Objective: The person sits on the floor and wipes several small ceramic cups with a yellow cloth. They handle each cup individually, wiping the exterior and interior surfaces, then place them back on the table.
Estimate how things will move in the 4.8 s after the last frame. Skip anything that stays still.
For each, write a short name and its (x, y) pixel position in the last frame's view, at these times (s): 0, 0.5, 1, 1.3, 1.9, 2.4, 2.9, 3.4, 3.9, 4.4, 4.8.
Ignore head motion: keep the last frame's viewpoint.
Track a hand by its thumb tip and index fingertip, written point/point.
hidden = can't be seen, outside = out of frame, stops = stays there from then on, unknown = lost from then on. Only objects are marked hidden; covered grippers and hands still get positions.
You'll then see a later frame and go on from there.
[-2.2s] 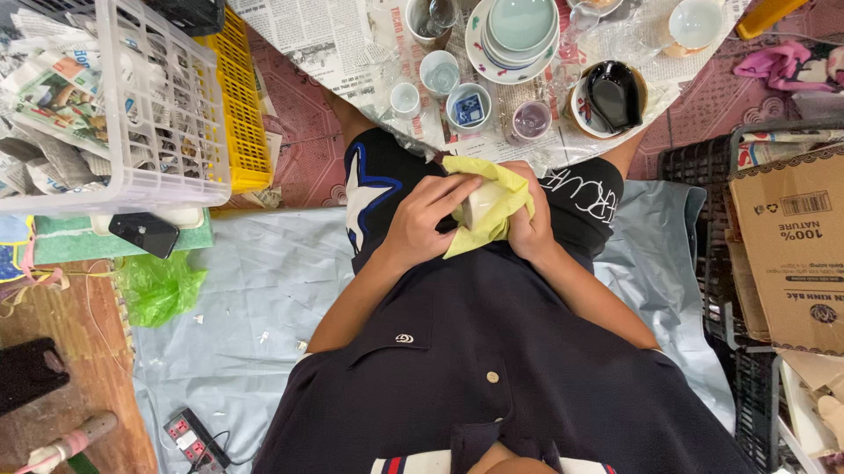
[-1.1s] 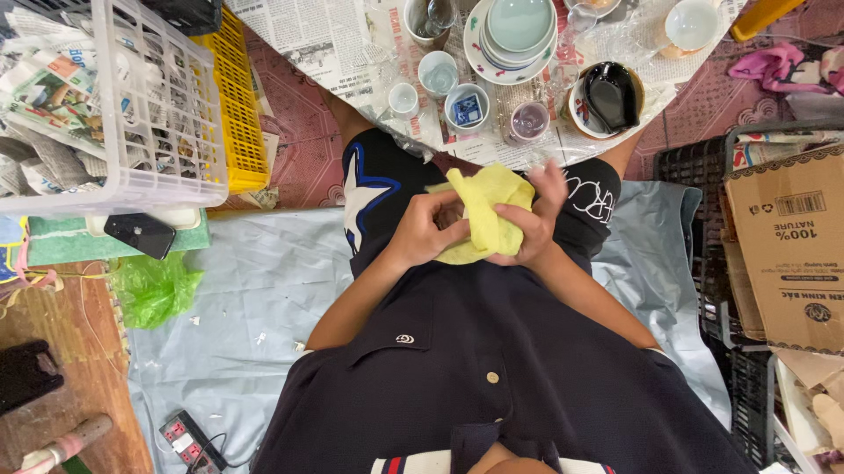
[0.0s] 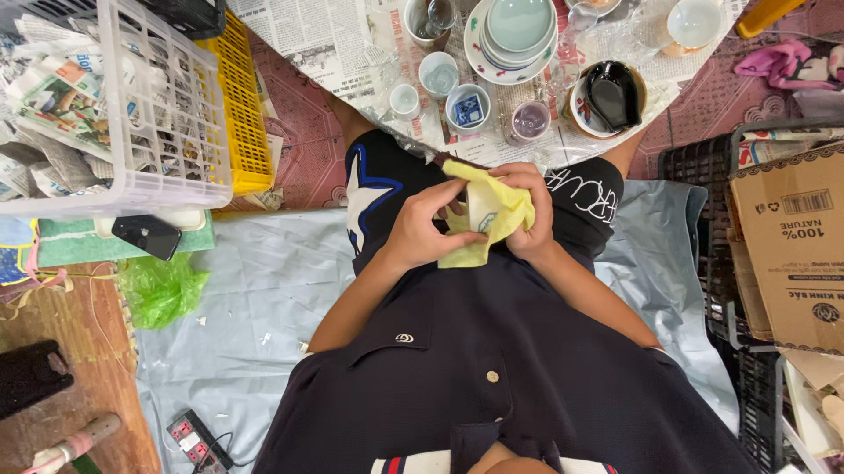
yellow cloth: (501, 211) (506, 205) (489, 218) (487, 216) (496, 209) (504, 211) (497, 221) (485, 219) (475, 210) (490, 204) (498, 204)
cream cup with blue emblem: (484, 208) (487, 202) (473, 216) (471, 213) (478, 209) (483, 208) (476, 219) (467, 219) (471, 216) (474, 212) (480, 211)
left hand: (481, 241)/(467, 178) (477, 229)/(471, 173) (467, 213)/(472, 196) (469, 221)/(470, 195) (472, 233)/(466, 186) (470, 232)/(482, 207) (474, 239)/(469, 194) (465, 239)/(457, 191) (468, 226)/(463, 202) (474, 234)/(465, 187) (479, 233)/(471, 182)
right hand: (499, 201)/(505, 181) (511, 207)/(513, 181) (478, 227)/(499, 200) (484, 220)/(500, 199) (496, 215)/(505, 192) (514, 224)/(504, 182) (504, 250)/(504, 185) (479, 258)/(497, 202) (475, 249)/(498, 198) (502, 232)/(504, 181) (520, 220)/(507, 175)

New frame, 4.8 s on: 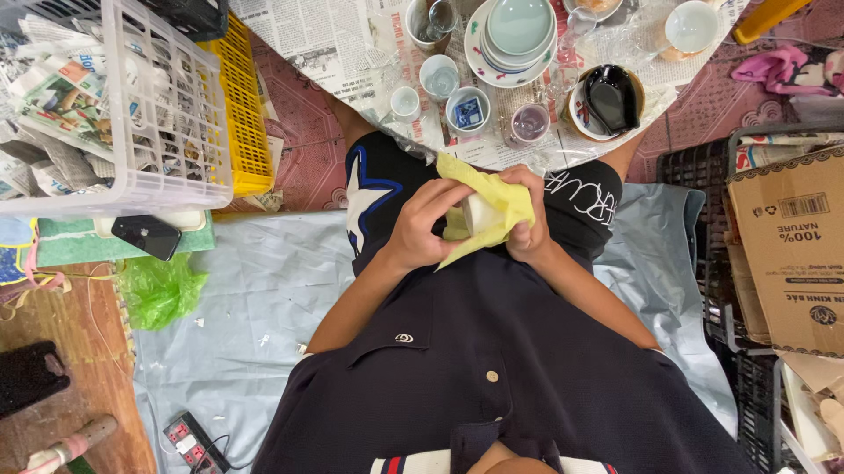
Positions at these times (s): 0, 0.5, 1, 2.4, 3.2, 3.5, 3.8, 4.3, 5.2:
yellow cloth: (498, 207) (491, 204) (495, 195) (499, 221) (488, 221) (490, 221) (498, 218) (488, 216) (498, 218)
left hand: (480, 235)/(472, 185) (474, 236)/(463, 185) (468, 231)/(455, 171) (455, 229)/(453, 170) (456, 234)/(460, 174) (456, 233)/(467, 187) (459, 228)/(458, 172) (456, 216)/(463, 182) (466, 238)/(466, 182)
right hand: (521, 222)/(508, 178) (513, 238)/(523, 176) (483, 238)/(484, 213) (479, 228)/(477, 205) (479, 228)/(471, 217) (484, 225)/(476, 216) (487, 223)/(477, 212) (472, 237)/(473, 219) (480, 228)/(478, 211)

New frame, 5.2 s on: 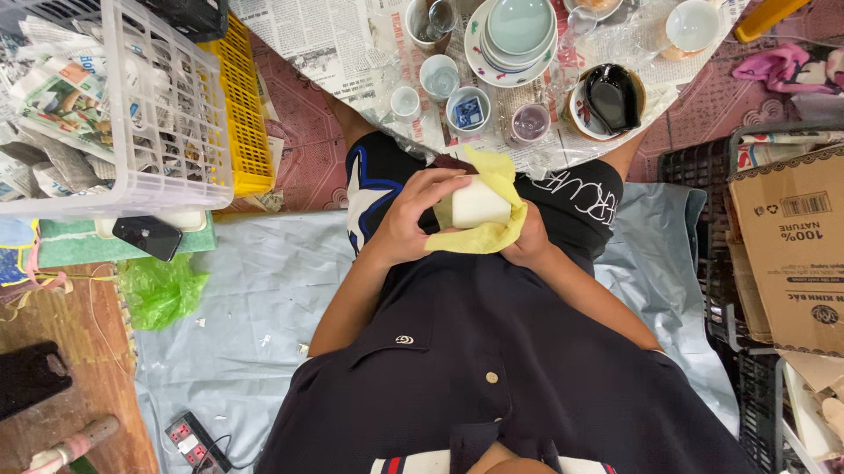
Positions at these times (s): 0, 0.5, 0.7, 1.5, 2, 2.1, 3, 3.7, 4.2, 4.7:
yellow cloth: (498, 217) (528, 177) (509, 200) (497, 198) (498, 189) (495, 192) (490, 152) (474, 131) (474, 152) (478, 147)
cream cup with blue emblem: (479, 203) (480, 199) (486, 211) (485, 204) (464, 205) (454, 175) outside outside outside outside
left hand: (466, 237)/(467, 182) (470, 233)/(462, 174) (469, 241)/(469, 185) (471, 234)/(473, 182) (469, 214)/(483, 190) (463, 213)/(481, 184) outside outside outside outside
right hand: (480, 228)/(478, 211) (481, 232)/(519, 179) (468, 240)/(522, 193) (509, 202)/(501, 182) (537, 181)/(502, 172) (534, 183)/(508, 170) (545, 122)/(499, 129) (524, 100)/(481, 116) (522, 124)/(485, 134) (537, 122)/(493, 135)

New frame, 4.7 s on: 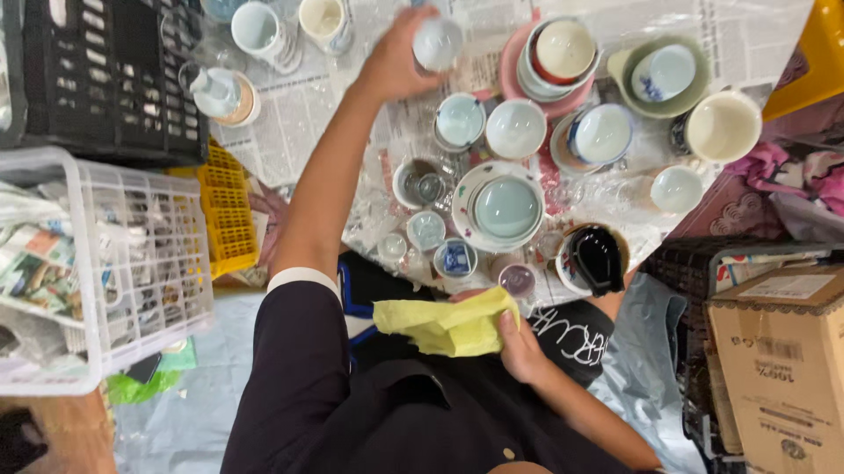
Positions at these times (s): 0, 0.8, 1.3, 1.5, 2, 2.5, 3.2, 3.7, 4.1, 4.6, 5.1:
yellow cloth: (451, 324) (455, 329) (399, 324) (411, 322) (421, 322) (399, 346) (403, 337) (409, 331) (424, 332) (410, 352) (410, 341)
orange patterned cup with white interior: (437, 45) (387, 375) (400, 301) (411, 298) (417, 305) (414, 306) (411, 307) (405, 302) (402, 328) (413, 301) (400, 322)
left hand: (444, 78)/(435, 12) (351, 388)/(394, 318) (422, 318)/(426, 271) (426, 320)/(427, 278) (420, 334)/(427, 284) (421, 316)/(433, 289) (414, 317)/(426, 273) (405, 314)/(422, 272) (409, 346)/(409, 286) (397, 287)/(431, 278) (417, 336)/(426, 291)
right hand: (509, 313)/(468, 303) (501, 346)/(461, 299) (415, 348)/(411, 337) (430, 343)/(421, 328) (446, 347)/(440, 335) (424, 366)/(418, 357) (424, 355)/(423, 350) (420, 348)/(409, 334) (425, 346)/(414, 333) (421, 359)/(416, 353) (427, 352)/(417, 346)

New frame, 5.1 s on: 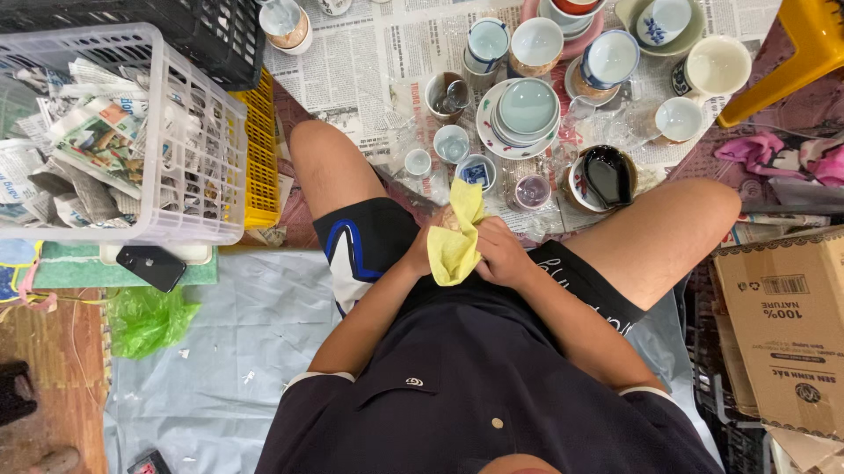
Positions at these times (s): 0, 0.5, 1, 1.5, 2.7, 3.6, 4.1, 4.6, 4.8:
yellow cloth: (456, 241) (444, 251) (432, 237) (457, 230) (423, 227) (455, 241) (446, 235) (434, 238) (430, 235)
orange patterned cup with white interior: (448, 221) (451, 232) (453, 243) (455, 254) hidden (431, 213) (436, 230) (460, 208) (450, 208)
left hand: (462, 239)/(470, 204) (456, 247)/(468, 213) (414, 225)/(449, 203) (447, 264)/(459, 216) (410, 215)/(438, 202) (431, 221)/(454, 211) (431, 232)/(455, 213) (437, 251)/(452, 215) (438, 233)/(447, 203)
right hand: (471, 255)/(464, 243) (458, 264)/(461, 249) (459, 250)/(466, 218) (464, 252)/(480, 201) (467, 287)/(442, 233) (468, 272)/(491, 228) (473, 257)/(464, 203) (462, 244)/(456, 209) (453, 242)/(467, 212)

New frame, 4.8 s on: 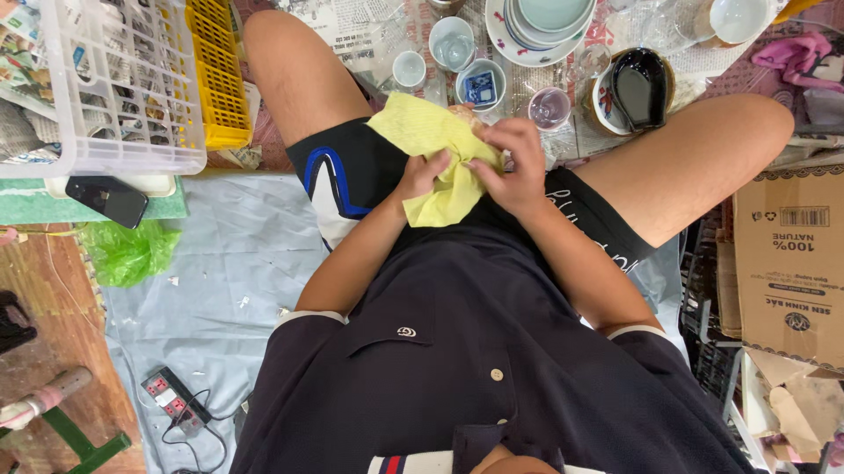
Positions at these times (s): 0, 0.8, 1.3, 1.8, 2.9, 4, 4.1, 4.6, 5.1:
yellow cloth: (438, 155) (443, 193) (450, 184) (475, 162) (457, 138) (518, 124) (521, 132) (516, 132) (511, 133)
orange patterned cup with white interior: (463, 121) (453, 125) (447, 132) (471, 142) hidden (536, 121) stops
left hand: (448, 153)/(458, 114) (448, 162)/(454, 101) (429, 167)/(455, 104) (451, 173)/(479, 142) (425, 127)/(468, 115) (416, 311)/(435, 278) (395, 333)/(416, 300) (382, 378)/(403, 352) (397, 358)/(417, 342)
right hand: (465, 164)/(485, 128) (468, 199)/(460, 189) (497, 163)/(482, 176) (557, 128)/(570, 129) (464, 181)/(464, 133) (549, 143)/(553, 79) (558, 134)/(539, 85) (571, 127)/(526, 93) (569, 128)/(528, 90)

